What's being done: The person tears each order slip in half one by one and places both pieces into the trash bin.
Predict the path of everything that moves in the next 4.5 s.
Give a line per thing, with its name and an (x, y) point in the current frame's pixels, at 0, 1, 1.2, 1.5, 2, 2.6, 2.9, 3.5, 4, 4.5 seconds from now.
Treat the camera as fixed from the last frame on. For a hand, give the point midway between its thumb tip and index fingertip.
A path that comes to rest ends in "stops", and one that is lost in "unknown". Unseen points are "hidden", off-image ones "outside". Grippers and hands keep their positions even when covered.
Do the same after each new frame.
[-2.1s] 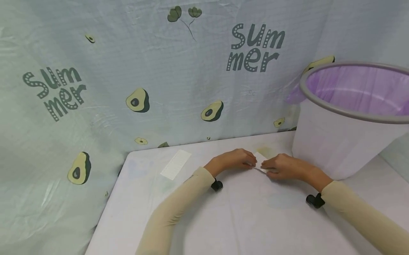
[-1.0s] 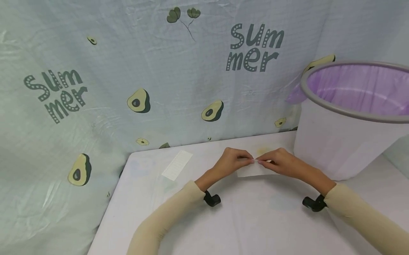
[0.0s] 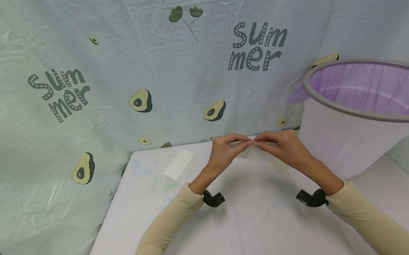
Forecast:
white paper order slip: (253, 149) (248, 147) (248, 147) (248, 142) (247, 128) (261, 117) (262, 111) (273, 102) (283, 96) (290, 86)
left hand: (248, 142) (242, 138) (242, 136) (240, 129) (240, 117) (254, 103) (255, 96) (266, 86) (275, 78) (281, 68)
right hand: (253, 145) (248, 140) (247, 138) (246, 131) (248, 118) (262, 105) (265, 98) (278, 88) (290, 80) (298, 70)

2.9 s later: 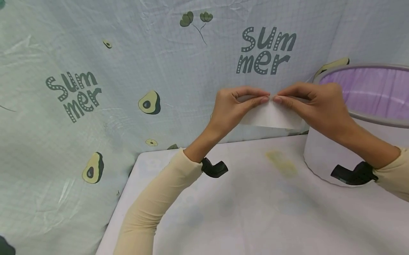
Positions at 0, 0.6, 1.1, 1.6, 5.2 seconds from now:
white paper order slip: (272, 113) (283, 104) (293, 98) (300, 89) hidden
left hand: (265, 98) (275, 88) (285, 81) (292, 71) (377, 34)
right hand: (275, 101) (287, 90) (300, 82) (308, 73) unknown

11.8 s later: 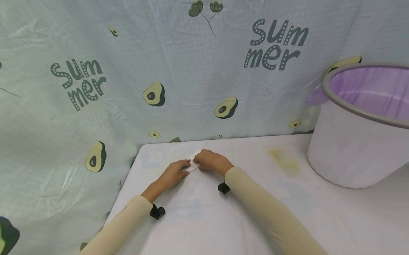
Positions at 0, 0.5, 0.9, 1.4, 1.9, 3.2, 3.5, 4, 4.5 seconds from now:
white paper order slip: (193, 163) (197, 165) (204, 166) (211, 164) (218, 161) (242, 145) (246, 143) (255, 142) (274, 137)
left hand: (188, 168) (192, 165) (199, 161) (205, 157) (212, 152) (228, 138) (231, 136) (239, 134) (257, 133)
right hand: (195, 166) (200, 165) (205, 163) (209, 158) (215, 153) (232, 138) (236, 135) (245, 136) (263, 132)

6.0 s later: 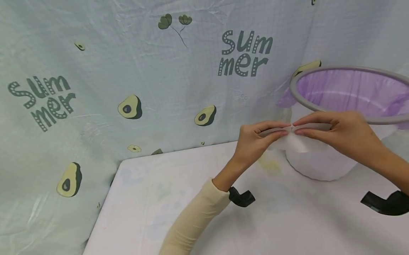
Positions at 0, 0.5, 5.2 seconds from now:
white paper order slip: (295, 142) (311, 129) hidden
left hand: (284, 130) (296, 115) (327, 47)
right hand: (296, 130) (316, 115) unknown

